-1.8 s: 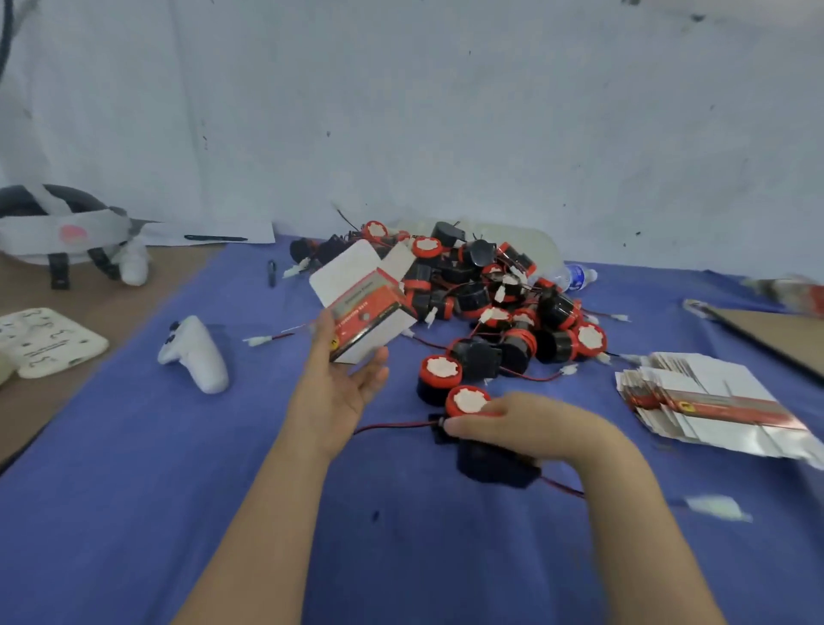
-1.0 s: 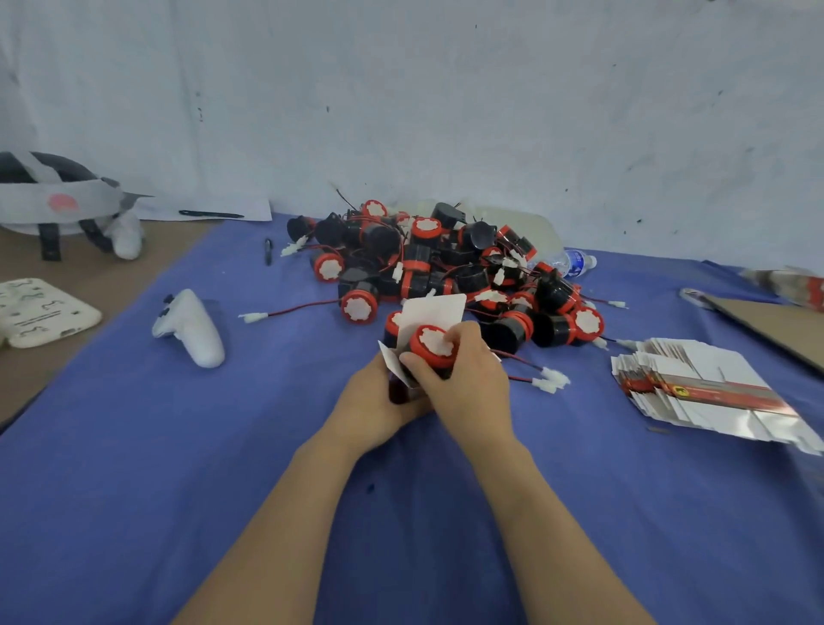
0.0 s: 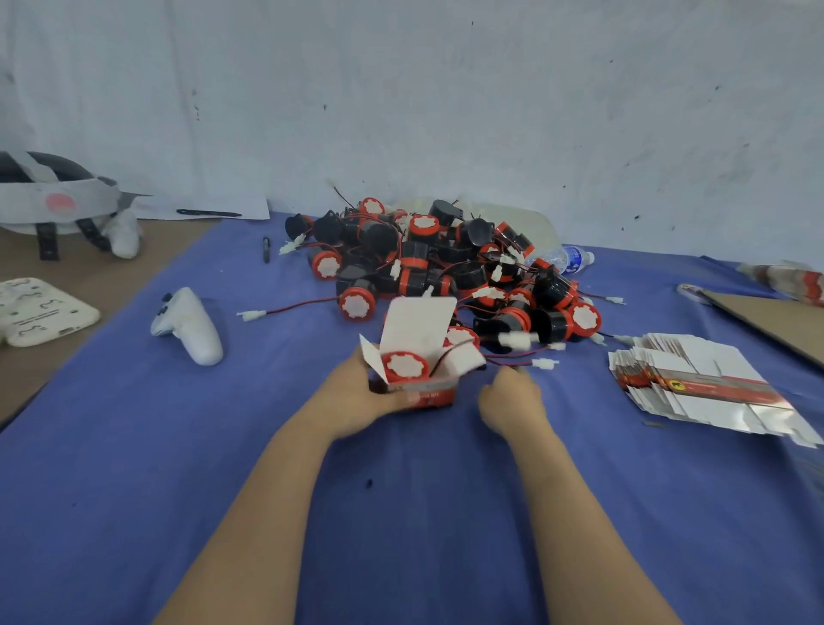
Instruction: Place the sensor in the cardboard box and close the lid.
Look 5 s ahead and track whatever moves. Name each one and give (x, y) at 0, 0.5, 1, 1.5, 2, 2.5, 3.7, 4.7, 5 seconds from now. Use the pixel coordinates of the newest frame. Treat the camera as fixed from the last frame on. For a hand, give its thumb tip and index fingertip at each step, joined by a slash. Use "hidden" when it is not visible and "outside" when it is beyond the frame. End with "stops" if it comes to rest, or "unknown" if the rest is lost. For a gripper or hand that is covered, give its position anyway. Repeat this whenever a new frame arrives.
left hand: (426, 392)/(415, 355) (414, 351)/(393, 352) (414, 354)/(400, 351) (434, 353)/(393, 352) (420, 358)/(387, 332) (420, 355)/(422, 323) (411, 363)/(425, 327) (413, 359)/(401, 310) (417, 363)/(417, 336)
right hand: (493, 383)/(493, 386) (509, 305)/(490, 332) (440, 356)/(444, 367) (463, 337)/(471, 328) (446, 357)/(449, 347) (449, 359)/(433, 355) (464, 346)/(449, 348) (455, 351)/(449, 323) (454, 351)/(440, 351)

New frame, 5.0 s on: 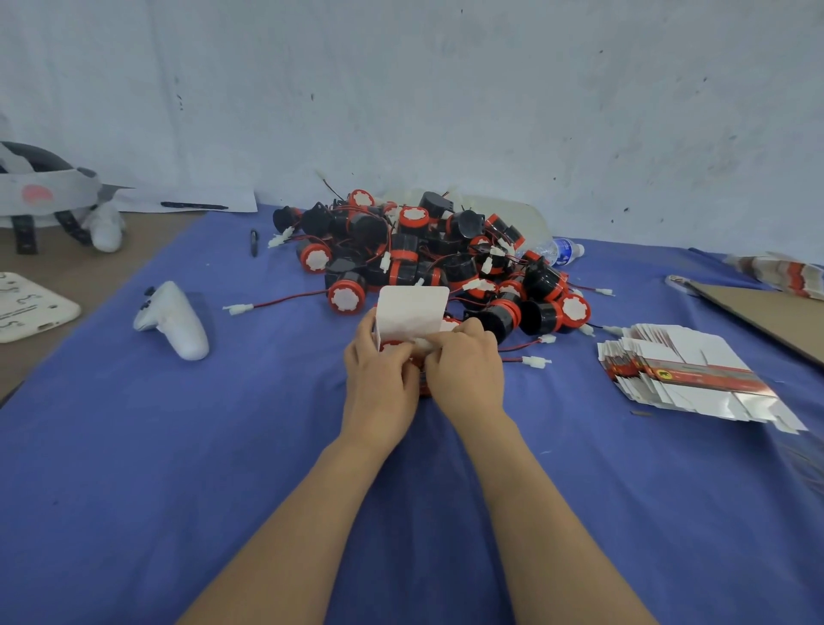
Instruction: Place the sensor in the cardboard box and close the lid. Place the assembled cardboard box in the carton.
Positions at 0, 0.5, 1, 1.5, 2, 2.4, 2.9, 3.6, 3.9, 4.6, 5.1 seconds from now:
left hand: (407, 356)/(407, 328) (409, 361)/(429, 362) (399, 356)/(383, 304) (406, 351)/(375, 302) (378, 347)/(375, 308) (420, 359)/(416, 342) (411, 356)/(411, 334) (392, 343)/(366, 316) (398, 347)/(360, 325) unknown
right hand: (444, 343)/(431, 343) (434, 340)/(440, 337) (436, 336)/(456, 320) (426, 348)/(443, 337) (407, 352)/(417, 350) (432, 354)/(436, 309) (432, 358)/(425, 333) (439, 353)/(436, 334) (440, 354)/(442, 335) unknown

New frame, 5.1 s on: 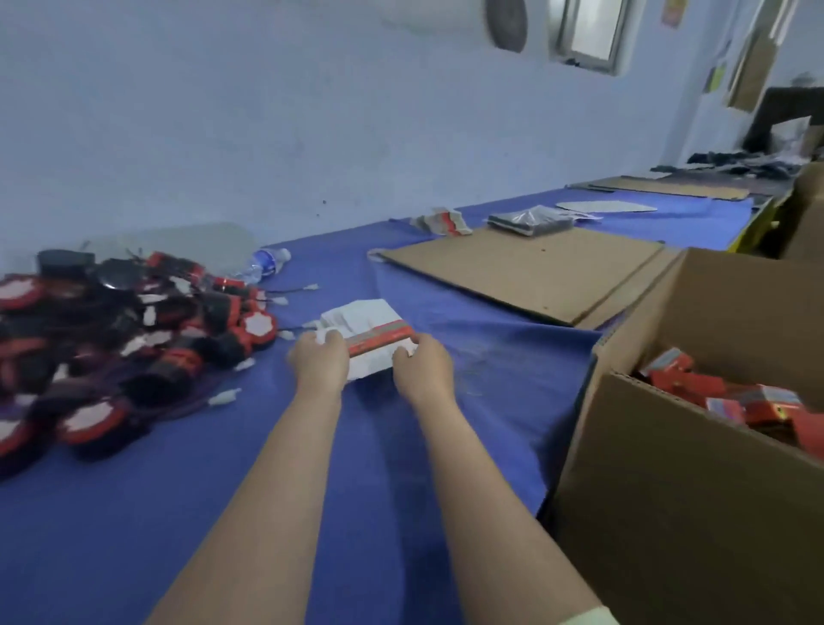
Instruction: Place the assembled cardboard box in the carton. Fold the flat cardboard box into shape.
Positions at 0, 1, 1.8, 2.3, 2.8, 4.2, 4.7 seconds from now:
small red and white cardboard box: (367, 338) (339, 326) outside (16, 467) outside outside (21, 472)
left hand: (332, 338)/(333, 339) (298, 342)/(261, 345) outside outside outside outside outside
right hand: (404, 349)/(401, 343) (387, 306)/(389, 314) outside (69, 404)/(54, 449) outside outside (53, 443)/(65, 422)

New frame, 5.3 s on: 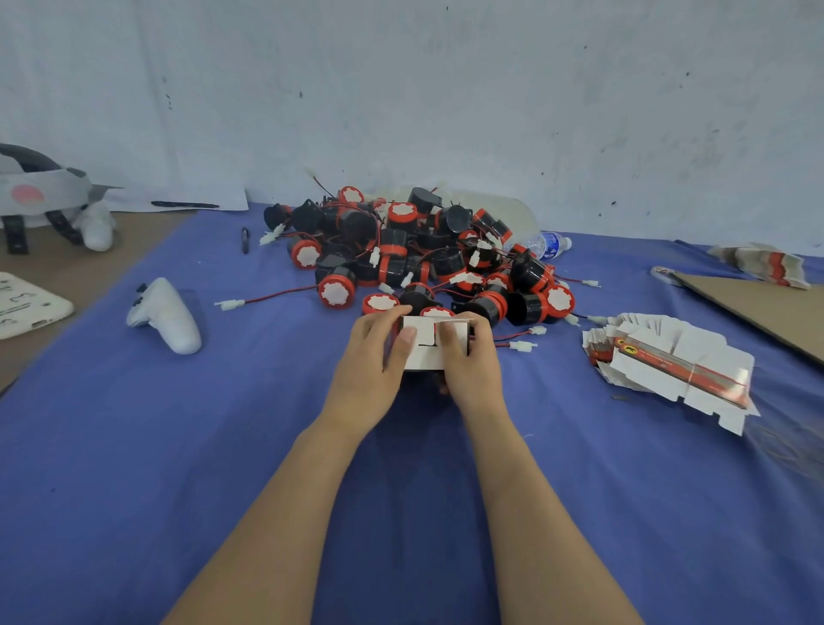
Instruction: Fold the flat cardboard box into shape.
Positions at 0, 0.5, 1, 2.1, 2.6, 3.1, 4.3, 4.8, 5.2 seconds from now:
small red and white cardboard box: (431, 343) (407, 344) (414, 341) (400, 317) (394, 320) (408, 329) (408, 337) (426, 324) (424, 323)
left hand: (408, 324)/(405, 297) (378, 329)/(376, 307) (397, 337)/(390, 306) (403, 316)/(369, 284) (356, 286)/(370, 277) (371, 305)/(389, 301) (383, 302)/(403, 315) (412, 323)/(398, 323) (395, 329)/(387, 311)
right hand: (441, 319)/(448, 312) (426, 304)/(420, 313) (418, 329)/(434, 306) (410, 330)/(404, 333) (363, 357)/(360, 337) (367, 360)/(377, 334) (360, 375)/(361, 343) (397, 348)/(401, 328) (380, 358)/(401, 309)

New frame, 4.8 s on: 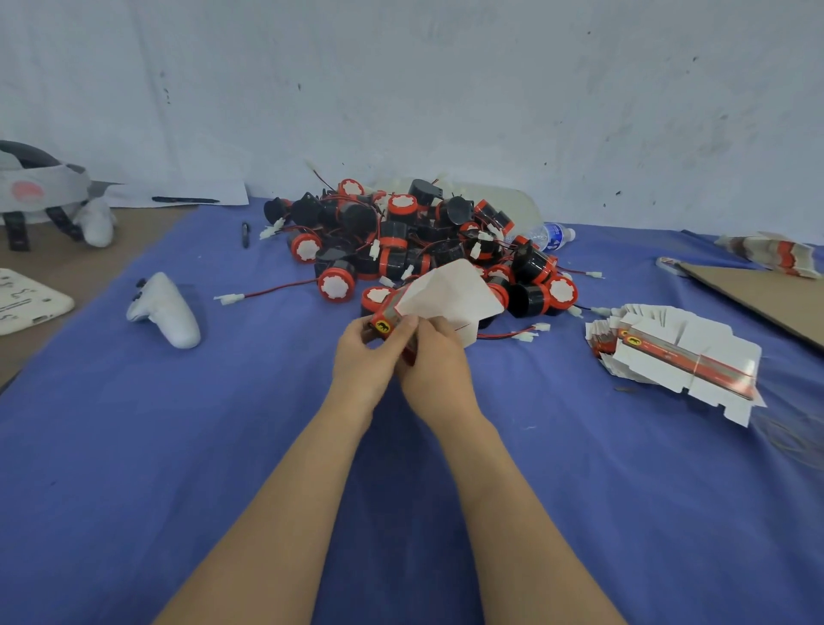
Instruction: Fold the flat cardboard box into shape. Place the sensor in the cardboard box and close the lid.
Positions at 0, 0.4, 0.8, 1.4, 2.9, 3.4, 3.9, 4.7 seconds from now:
small red and white cardboard box: (425, 316) (423, 315) (407, 306) (361, 319) (412, 332) (396, 357) (410, 346) (417, 348)
red and black wired sensor: hidden hidden hidden (432, 323) (519, 271) (409, 293) (416, 333) (404, 343)
left hand: (411, 315)/(397, 316) (393, 322)/(386, 304) (379, 304)/(365, 290) (318, 305)/(329, 329) (359, 309)/(367, 344) (373, 331)/(371, 342) (363, 314)/(380, 336) (402, 334)/(388, 325)
right hand: (396, 341)/(400, 320) (379, 350)/(400, 302) (373, 353)/(367, 328) (421, 333)/(443, 313) (515, 274)/(516, 280) (392, 293)/(427, 263) (403, 343)/(410, 311) (444, 333)/(444, 335)

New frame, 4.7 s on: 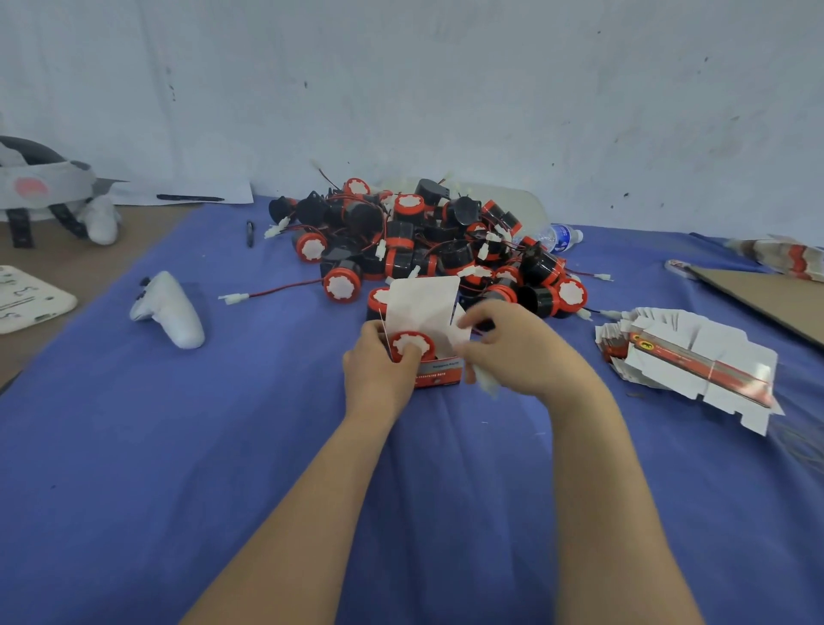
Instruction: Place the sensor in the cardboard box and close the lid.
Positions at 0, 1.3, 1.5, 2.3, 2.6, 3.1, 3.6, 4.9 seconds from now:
left hand: (410, 336)/(396, 327) (410, 338)/(398, 329) (413, 339)/(400, 330) (419, 340)/(403, 330) (419, 337)/(403, 330) (413, 340)/(392, 324) (414, 323)/(420, 338) (413, 335)/(423, 322)
right hand: (453, 336)/(453, 338) (448, 328)/(429, 313) (443, 328)/(447, 334) (460, 329)/(443, 316) (438, 324)/(441, 341) (451, 339)/(490, 301) (443, 341)/(426, 333) (455, 328)/(434, 337)

